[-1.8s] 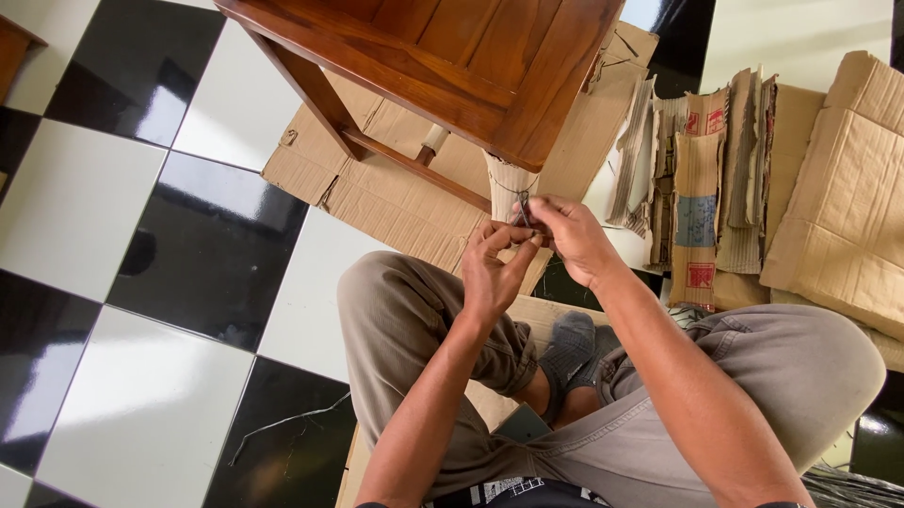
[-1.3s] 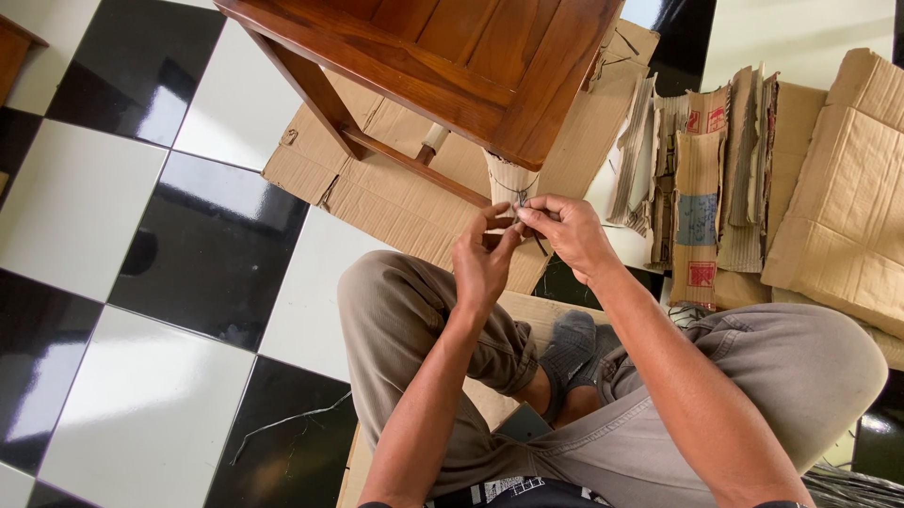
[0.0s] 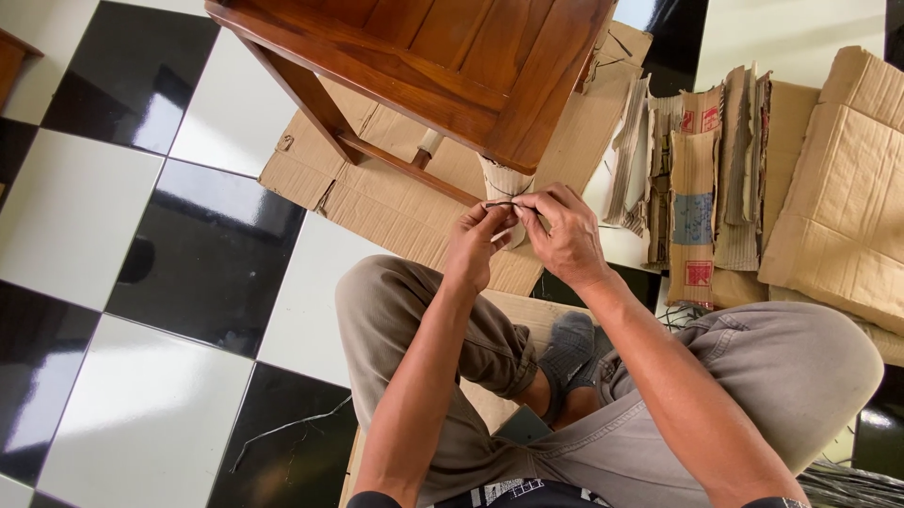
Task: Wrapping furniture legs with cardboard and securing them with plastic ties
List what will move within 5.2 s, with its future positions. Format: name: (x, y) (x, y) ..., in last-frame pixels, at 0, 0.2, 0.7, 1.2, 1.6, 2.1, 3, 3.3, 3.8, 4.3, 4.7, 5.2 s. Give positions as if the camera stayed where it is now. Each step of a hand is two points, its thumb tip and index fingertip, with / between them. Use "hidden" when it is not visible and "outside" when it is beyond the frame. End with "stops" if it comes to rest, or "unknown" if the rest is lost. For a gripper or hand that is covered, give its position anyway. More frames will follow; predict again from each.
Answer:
left hand: (506, 209)/(507, 210) (510, 211)/(510, 209) (511, 206)/(516, 207) (509, 205)/(515, 207) (508, 206)/(514, 209) (508, 208)/(513, 211) (507, 215)/(508, 206) (507, 214)/(507, 206) (503, 215)/(506, 208) (490, 202)/(497, 200) (491, 202)/(493, 196) (569, 287)/(568, 285)
right hand: (520, 205)/(515, 202) (523, 211)/(515, 208) (524, 204)/(525, 206) (525, 207)/(513, 205) (523, 206)/(518, 202) (524, 211)/(514, 210) (520, 216)/(511, 209) (516, 216)/(510, 208) (518, 219)/(512, 211) (535, 214)/(536, 221) (527, 243)/(533, 243) (591, 312)/(587, 307)

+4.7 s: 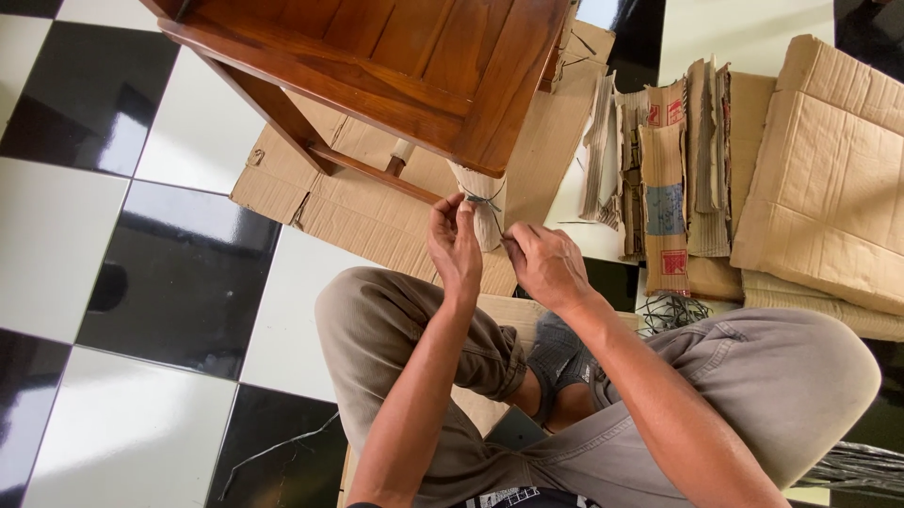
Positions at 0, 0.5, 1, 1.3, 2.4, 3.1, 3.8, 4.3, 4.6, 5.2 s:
dark grey plastic tie: hidden hidden hidden hidden hidden (713, 317) (711, 319) (709, 321) (735, 325) (659, 275)
left hand: (464, 204)/(466, 197) (553, 282)/(552, 280) (616, 336)/(615, 333) (621, 348)/(619, 346) (617, 362)/(620, 357) (622, 357)/(626, 352) (666, 319)/(674, 315) (682, 328)/(682, 326) (667, 323)/(662, 321) (626, 281)/(631, 273)
right hand: (504, 242)/(510, 242) (575, 305)/(572, 301) (648, 357)/(647, 359) (680, 367)/(681, 364) (662, 348)/(661, 339) (730, 315)/(729, 299) (760, 318)/(772, 302) (755, 313)/(754, 306) (826, 330)/(823, 329) (693, 268)/(691, 265)

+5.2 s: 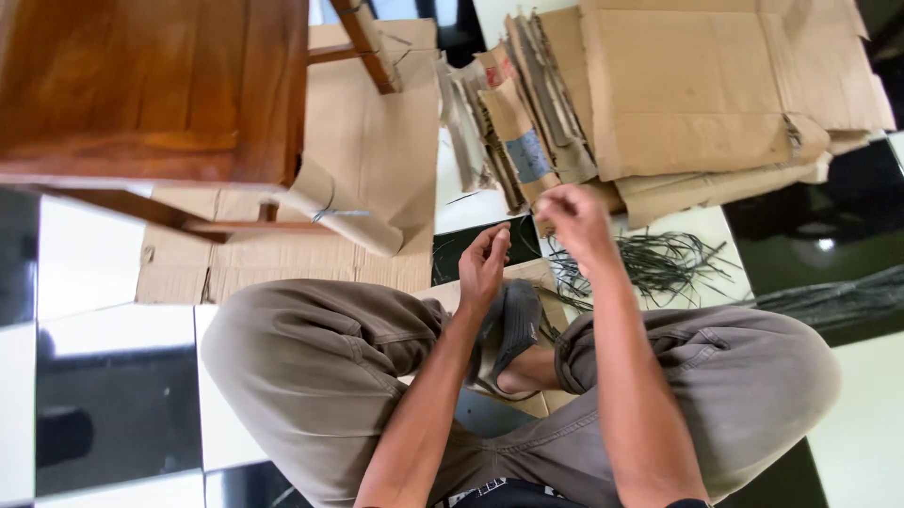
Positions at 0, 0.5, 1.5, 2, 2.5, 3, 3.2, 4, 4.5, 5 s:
dark grey plastic tie: (523, 217) (422, 249) (289, 164) (299, 183) (334, 221) (361, 204) (364, 241) (358, 218) (371, 226) (358, 213)
left hand: (501, 234)/(507, 225) (414, 248)/(411, 240) (288, 169)/(278, 162) (296, 193)/(295, 185) (333, 227)/(337, 230) (345, 220)/(347, 221) (335, 220)/(337, 218) (349, 212)/(351, 214) (360, 214)/(358, 214) (360, 215)/(360, 212)
right hand: (540, 201)/(539, 199) (434, 253)/(433, 254) (356, 117)/(358, 122) (333, 166)/(344, 171) (360, 181)/(366, 188) (371, 211)/(371, 215) (371, 204)/(370, 210) (364, 217)/(364, 224) (377, 214)/(372, 215) (369, 222)/(370, 213)

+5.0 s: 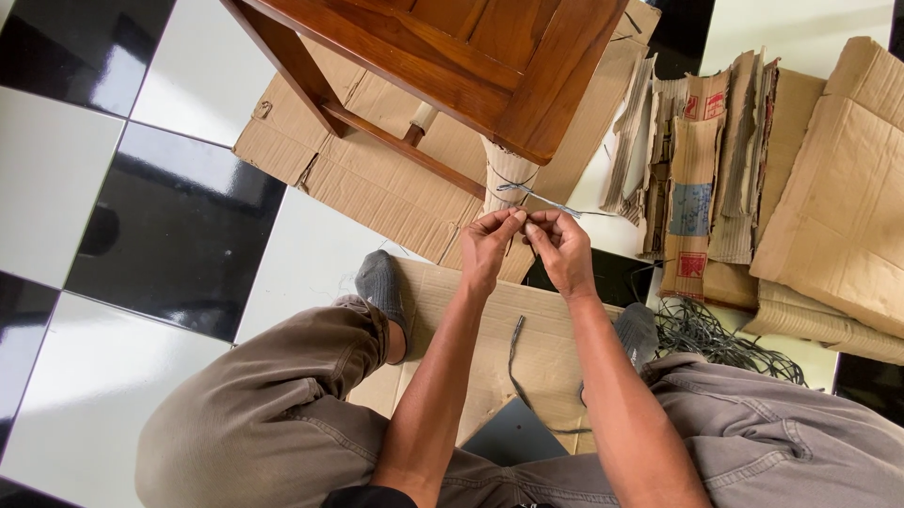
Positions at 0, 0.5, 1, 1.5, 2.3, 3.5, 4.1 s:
dark grey plastic tie: (520, 212) (511, 214) (507, 224) (502, 219) (473, 177) (472, 174) (499, 220)
left hand: (522, 217)/(520, 211) (514, 223)/(512, 211) (504, 242)/(504, 239) (491, 211)/(497, 219) (468, 190)/(478, 197) (456, 187)/(460, 191) (493, 217)/(500, 217)
right hand: (529, 228)/(531, 219) (534, 229)/(531, 217) (513, 225)/(509, 217) (506, 227)/(510, 228) (538, 215)/(537, 222) (542, 174)/(543, 182) (525, 219)/(521, 226)

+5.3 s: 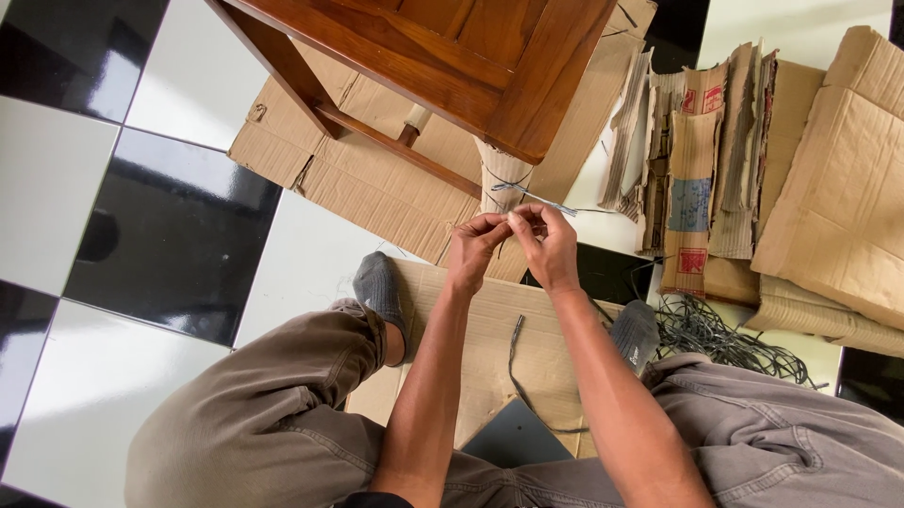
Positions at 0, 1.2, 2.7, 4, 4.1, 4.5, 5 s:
left hand: (518, 225)/(513, 218) (467, 202)/(493, 209) (483, 214)/(478, 213) (507, 241)/(501, 239) (509, 242)/(504, 240) (528, 240)/(521, 237) (526, 241)/(525, 237)
right hand: (511, 214)/(516, 212) (506, 216)/(510, 218) (512, 217)/(516, 214) (529, 206)/(534, 209) (531, 206)/(531, 211) (515, 240)/(515, 236) (517, 219)/(521, 221)

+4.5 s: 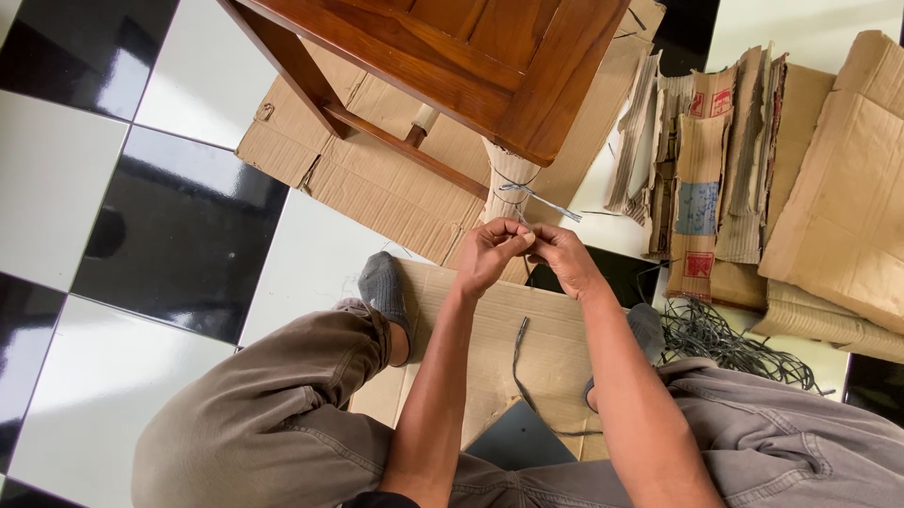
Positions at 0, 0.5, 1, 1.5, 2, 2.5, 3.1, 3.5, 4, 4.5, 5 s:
left hand: (534, 241)/(527, 237) (532, 242)/(531, 238) (514, 241)/(514, 233) (504, 210)/(512, 219) (515, 213)/(512, 214) (516, 210)/(516, 219) (513, 212)/(518, 219) (514, 218)/(515, 213) (515, 220)/(515, 214) (495, 210)/(499, 215) (490, 210)/(491, 206)
right hand: (520, 241)/(520, 237) (523, 220)/(527, 221) (520, 224)/(515, 218) (519, 218)/(517, 215) (525, 218)/(522, 218) (525, 219)/(530, 216) (524, 218)/(517, 214) (522, 222)/(518, 217) (523, 221)/(517, 214) (530, 212)/(530, 209) (534, 218)/(538, 218)

